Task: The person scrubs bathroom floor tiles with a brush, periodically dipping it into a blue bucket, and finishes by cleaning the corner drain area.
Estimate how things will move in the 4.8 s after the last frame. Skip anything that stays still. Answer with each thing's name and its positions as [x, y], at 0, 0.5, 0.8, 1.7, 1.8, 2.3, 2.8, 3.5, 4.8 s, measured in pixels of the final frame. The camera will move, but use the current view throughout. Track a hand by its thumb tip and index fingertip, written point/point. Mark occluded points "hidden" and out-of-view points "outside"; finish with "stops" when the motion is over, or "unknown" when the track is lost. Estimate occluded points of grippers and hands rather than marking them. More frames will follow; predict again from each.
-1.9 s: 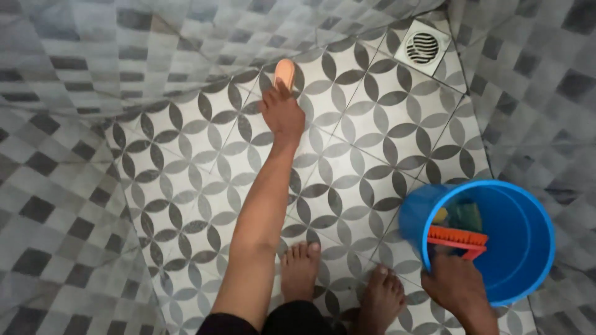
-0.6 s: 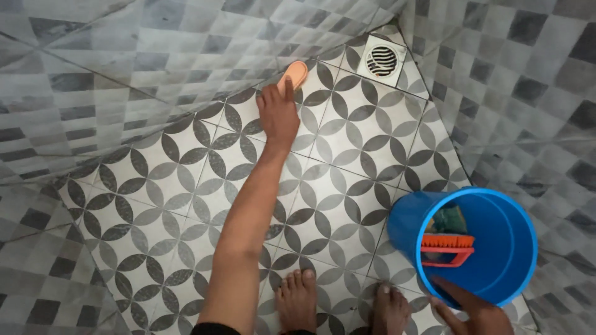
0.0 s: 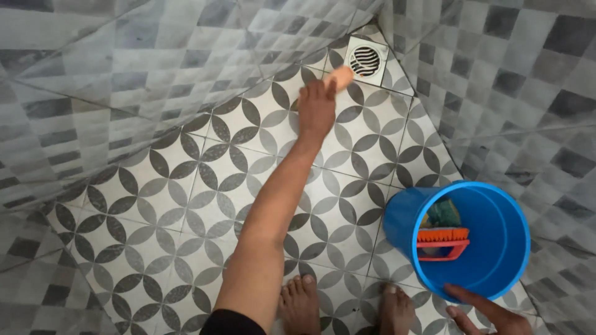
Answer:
peach oval scrub brush: [332, 83] [280, 80] [274, 82] [232, 102] [236, 101] [295, 74] [210, 114] [296, 78] [295, 104]
left hand: [328, 98]/[332, 79] [276, 103]/[276, 78] [272, 106]/[269, 83] [228, 122]/[233, 94] [233, 122]/[236, 94] [295, 87]/[298, 67] [211, 130]/[213, 108] [294, 92]/[297, 72] [300, 122]/[299, 100]
right hand: [448, 310]/[450, 287] [457, 288]/[461, 270] [453, 280]/[453, 260] [438, 265]/[439, 251] [436, 265]/[439, 254] [437, 265]/[439, 251] stops

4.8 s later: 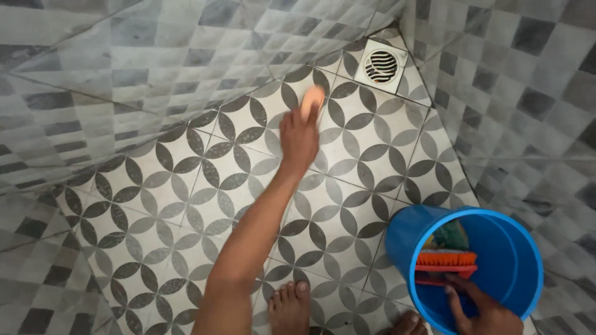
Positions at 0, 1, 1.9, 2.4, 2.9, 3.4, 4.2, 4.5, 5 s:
peach oval scrub brush: [309, 107] [303, 123] [295, 143] [325, 83] [292, 163] [314, 84] [228, 106] [292, 82] [267, 94]
left hand: [313, 126]/[314, 103] [307, 142]/[308, 117] [304, 166]/[301, 136] [327, 102]/[333, 73] [301, 184]/[298, 154] [313, 101]/[320, 74] [227, 128]/[240, 99] [297, 88]/[302, 76] [263, 114]/[276, 91]

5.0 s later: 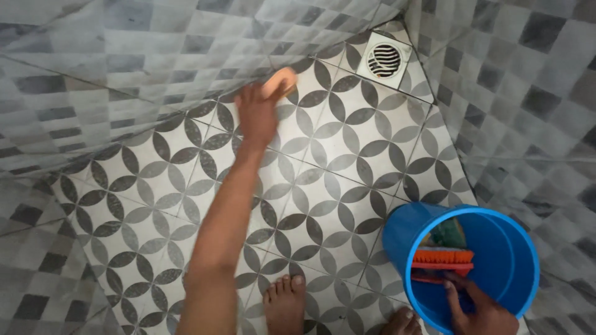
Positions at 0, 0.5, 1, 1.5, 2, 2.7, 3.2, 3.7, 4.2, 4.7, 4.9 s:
peach oval scrub brush: [274, 87] [239, 108] [342, 94] [253, 96] [322, 91] [211, 129] [272, 95] [298, 81] [298, 83] [262, 101] [217, 129]
left hand: [269, 107]/[283, 84] [238, 130]/[246, 103] [333, 108]/[353, 93] [259, 125]/[260, 90] [322, 110]/[330, 83] [229, 128]/[201, 115] [293, 99]/[263, 81] [315, 96]/[297, 67] [319, 101]/[305, 80] [278, 115]/[268, 89] [236, 137]/[215, 113]

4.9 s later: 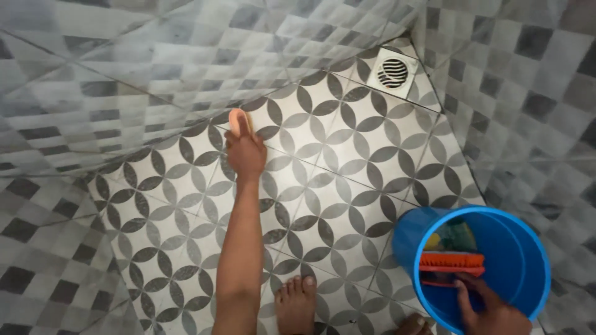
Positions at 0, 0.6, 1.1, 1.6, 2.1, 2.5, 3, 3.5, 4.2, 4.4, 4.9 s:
peach oval scrub brush: [240, 128] [306, 147] [274, 132] [260, 135] [248, 144] [209, 144] [256, 145] [238, 147] [331, 181] [272, 156] [273, 148]
left hand: [257, 136]/[239, 113] [315, 160]/[313, 135] [287, 141]/[277, 119] [271, 146]/[264, 121] [262, 149]/[247, 128] [229, 151]/[209, 127] [272, 153]/[258, 131] [248, 155]/[241, 135] [340, 196]/[335, 166] [284, 165]/[274, 143] [291, 155]/[271, 135]

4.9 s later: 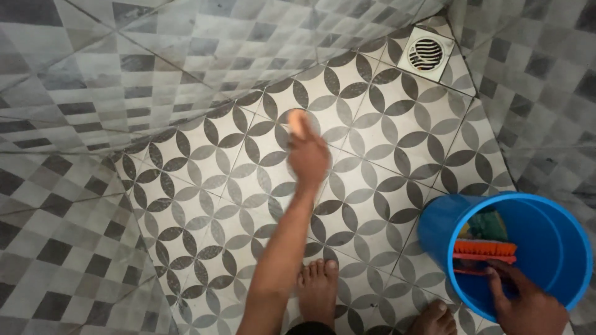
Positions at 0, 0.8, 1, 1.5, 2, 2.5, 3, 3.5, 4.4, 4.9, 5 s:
peach oval scrub brush: [300, 129] [235, 114] [272, 117] [350, 123] [275, 102] [298, 101] [218, 117] [238, 116] [187, 139] [181, 144] [204, 131]
left hand: [318, 137]/[299, 116] [244, 130]/[240, 105] [271, 131]/[275, 114] [344, 132]/[358, 120] [280, 116]/[278, 97] [293, 114]/[304, 103] [223, 130]/[222, 113] [258, 121]/[229, 108] [202, 148]/[185, 129] [198, 143]/[174, 130] [218, 135]/[196, 118]

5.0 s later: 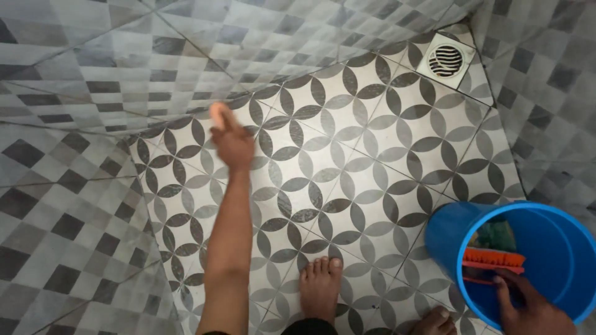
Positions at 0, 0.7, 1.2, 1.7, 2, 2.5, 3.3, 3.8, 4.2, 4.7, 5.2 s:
peach oval scrub brush: [224, 122] [209, 128] [161, 153] [294, 101] [365, 101] [276, 102] [327, 96] [384, 147] [325, 88] [336, 92] [339, 74]
left hand: [237, 127]/[218, 109] [219, 144]/[209, 120] [174, 154]/[155, 149] [307, 114]/[294, 91] [369, 118]/[370, 89] [296, 121]/[289, 97] [332, 112]/[332, 93] [369, 157]/[392, 149] [331, 99]/[331, 79] [330, 104]/[339, 87] [332, 93]/[339, 71]
right hand: [500, 284]/[504, 277] [496, 283]/[504, 278] [503, 284]/[509, 278] [511, 287]/[519, 283] [507, 284]/[515, 281] [507, 283]/[514, 279] [511, 281]/[518, 277] [509, 285]/[515, 280] stops

